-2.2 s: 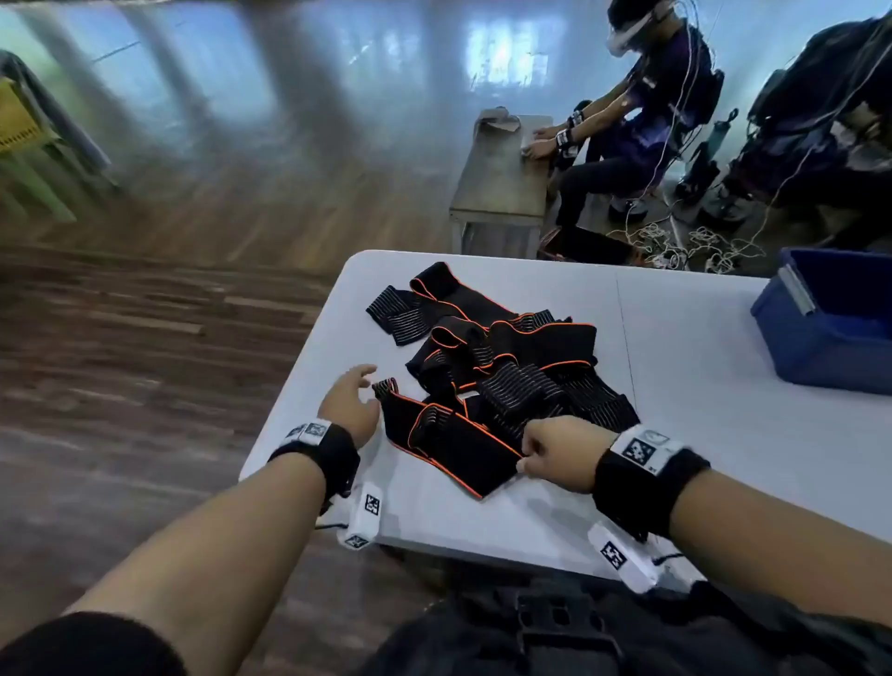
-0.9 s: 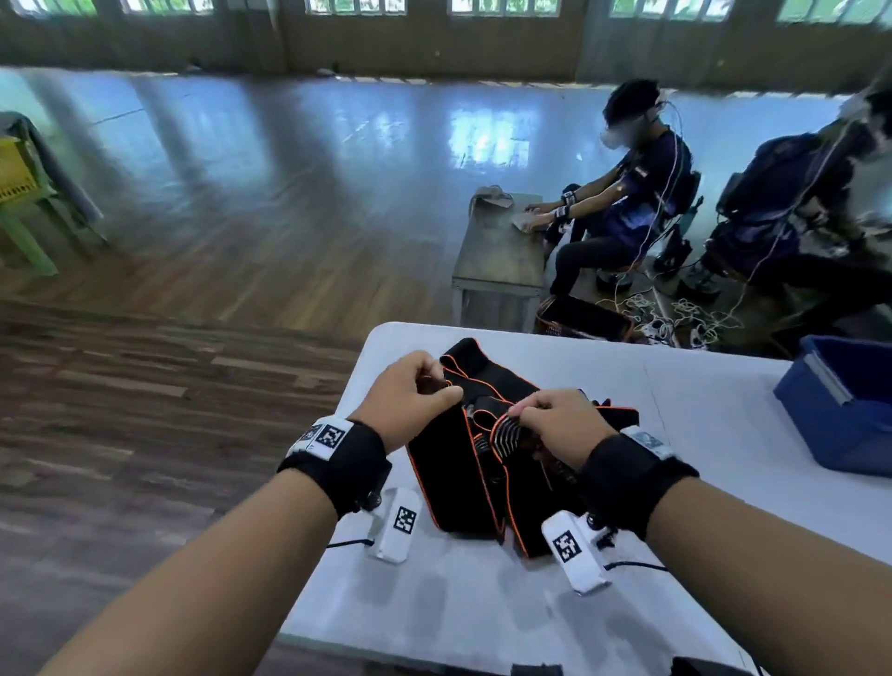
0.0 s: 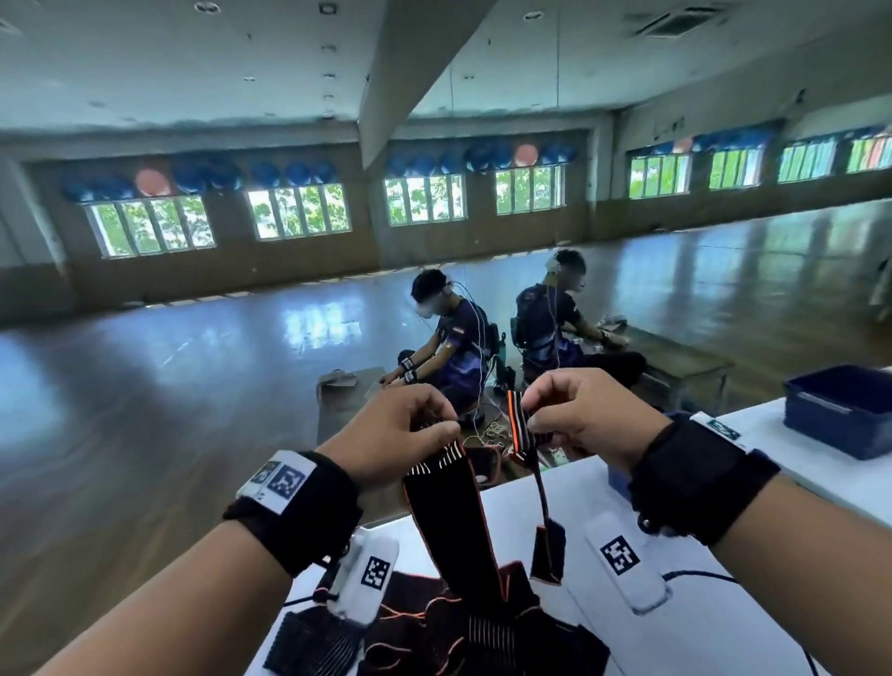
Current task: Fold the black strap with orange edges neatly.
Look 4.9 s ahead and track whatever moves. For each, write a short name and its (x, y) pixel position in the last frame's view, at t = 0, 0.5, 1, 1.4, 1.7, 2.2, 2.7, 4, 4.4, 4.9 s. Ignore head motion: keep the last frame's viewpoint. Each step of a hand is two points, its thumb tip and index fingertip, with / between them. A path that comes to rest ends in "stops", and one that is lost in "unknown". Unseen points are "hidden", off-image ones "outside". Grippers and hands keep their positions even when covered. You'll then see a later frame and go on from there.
black strap with orange edges: (467, 530) (579, 523) (701, 451) (726, 455) (726, 441) (716, 444) (718, 452) (710, 465) (724, 460) (710, 480)
left hand: (459, 426)/(455, 426) (519, 435)/(536, 415) (600, 388)/(620, 377) (638, 377)/(661, 363) (636, 362)/(665, 348) (640, 359)/(664, 343) (664, 382)/(670, 379) (650, 397)/(655, 367) (698, 441)/(696, 397) (664, 442)/(661, 396)
right hand: (534, 429)/(528, 413) (598, 407)/(579, 403) (663, 391)/(643, 363) (701, 381)/(705, 369) (695, 375)/(720, 364) (672, 363)/(679, 359) (674, 357)/(693, 368) (697, 403)/(685, 375) (695, 397)/(697, 379) (703, 458)/(716, 433)

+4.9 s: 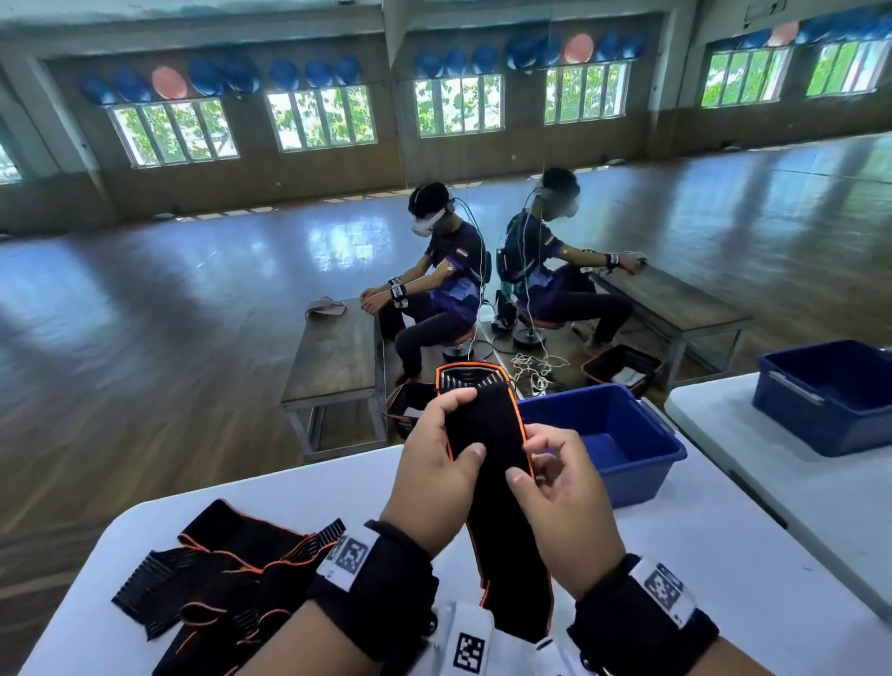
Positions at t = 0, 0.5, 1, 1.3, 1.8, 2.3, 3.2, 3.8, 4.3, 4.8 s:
black strap with orange edges: (502, 509) (486, 566) (486, 622) (479, 612) stops
left hand: (473, 451)/(477, 396) (453, 490)/(451, 452) (457, 555)/(452, 524) (455, 546)/(450, 523) outside outside outside outside outside outside
right hand: (513, 477)/(521, 454) outside/(497, 609) outside/(519, 668) outside/(515, 663) outside/(510, 662) outside outside outside/(497, 656) outside outside

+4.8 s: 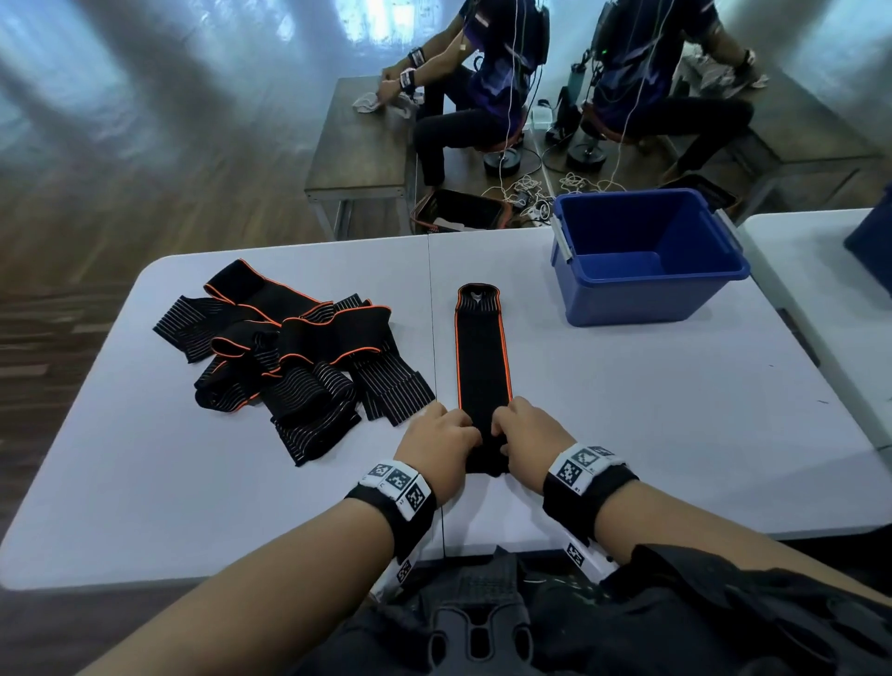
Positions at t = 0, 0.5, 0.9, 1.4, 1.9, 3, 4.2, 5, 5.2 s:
black strap with orange edges: (482, 379) (485, 378) (488, 372) (496, 367) (487, 381) stops
left hand: (463, 448)/(480, 444) (479, 479)/(478, 441) (476, 449)/(470, 428) (467, 408)/(466, 416) (476, 422)/(464, 436) (481, 437)/(470, 436) (473, 409)/(465, 398) (480, 422)/(473, 391) (477, 395)/(464, 377)
right hand: (508, 445)/(500, 434) (511, 461)/(495, 438) (512, 440)/(500, 424) (514, 408)/(512, 422) (508, 413)/(529, 433) (519, 425)/(513, 417) (507, 411)/(504, 384) (510, 420)/(502, 388) (511, 393)/(518, 381)

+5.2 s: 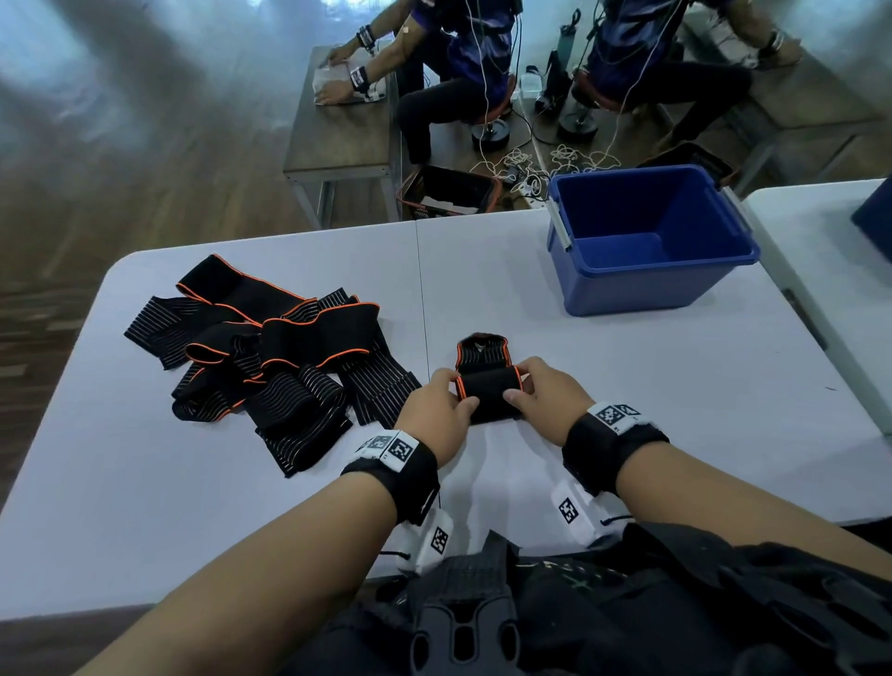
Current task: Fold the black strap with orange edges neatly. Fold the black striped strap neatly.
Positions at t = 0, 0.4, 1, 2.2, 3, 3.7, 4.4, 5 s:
black strap with orange edges: (486, 379) (491, 396) (506, 379) (719, 341) stops
black striped strap: (376, 383) (376, 383) (376, 383) hidden (387, 390) (376, 400) (357, 368) (313, 341)
left hand: (473, 395)/(458, 375) (471, 394)/(458, 383) (483, 376)/(475, 366) (652, 349)/(633, 331) (403, 436)/(401, 400) (340, 386)/(352, 389) (259, 424)/(245, 407) (175, 334)/(181, 342)
right hand: (508, 391)/(515, 377) (507, 391)/(520, 388) (524, 387)/(530, 377) (728, 335)/(721, 330) (440, 395)/(440, 398) (405, 364)/(404, 369) (347, 298)/(333, 301) (252, 218)/(241, 222)

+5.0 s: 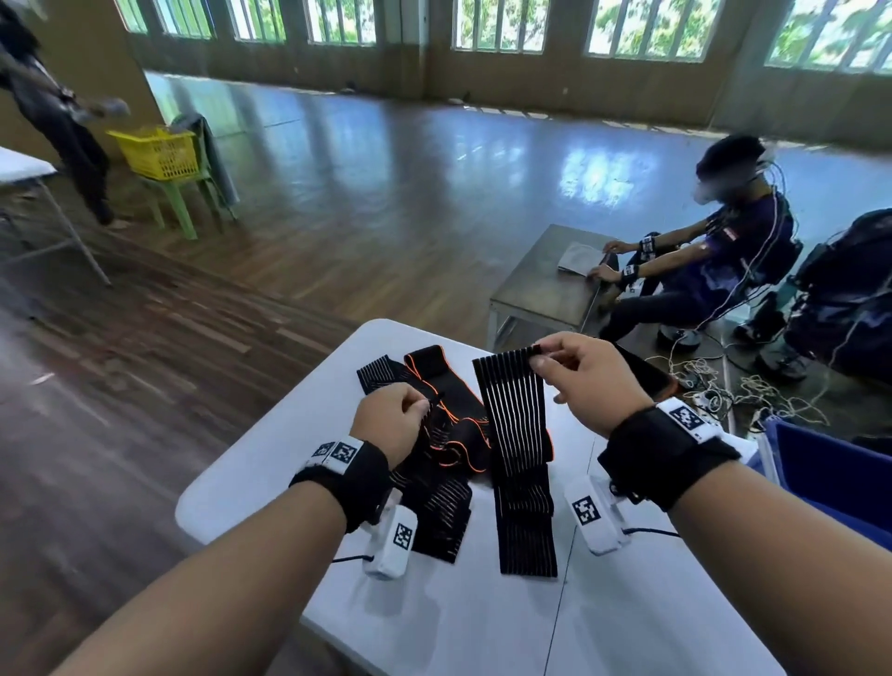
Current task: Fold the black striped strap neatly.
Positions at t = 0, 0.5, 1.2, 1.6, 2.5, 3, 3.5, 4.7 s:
black striped strap: (519, 460) (519, 409) (598, 384) (650, 398) (750, 415) (667, 577) (651, 598) (656, 576)
left hand: (424, 401)/(426, 409) (470, 291)/(511, 287) (600, 262)/(635, 238) (670, 263)/(707, 247) (754, 335)/(796, 296) (660, 437)/(678, 417) (650, 465)/(647, 449) outside
right hand: (536, 358)/(530, 359) (551, 300)/(540, 303) (660, 260)/(680, 262) (700, 311)/(716, 287) (725, 535)/(726, 502) outside/(655, 670) outside outside

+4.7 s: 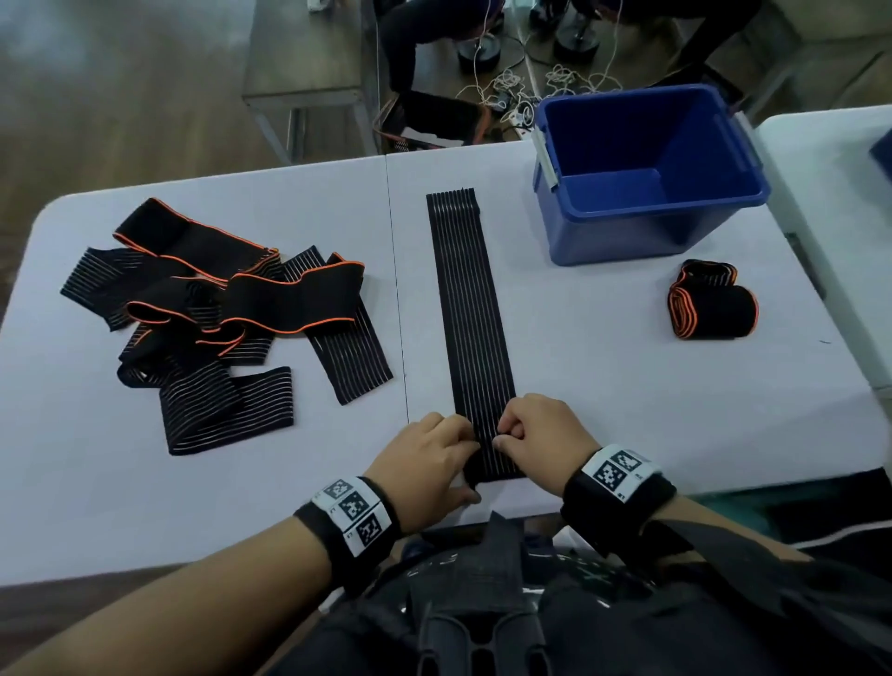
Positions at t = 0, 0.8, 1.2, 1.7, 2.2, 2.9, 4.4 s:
left hand: (476, 504)/(473, 453) (457, 421)/(458, 411) (462, 416)/(450, 427) (472, 419)/(456, 429) (452, 429)/(457, 412) (458, 411)/(441, 434) (458, 386)/(446, 376)
right hand: (495, 436)/(501, 432) (514, 423)/(517, 423) (513, 422)/(519, 418) (501, 427)/(509, 404) (506, 420)/(507, 413) (500, 404)/(524, 407) (497, 380)/(522, 411)

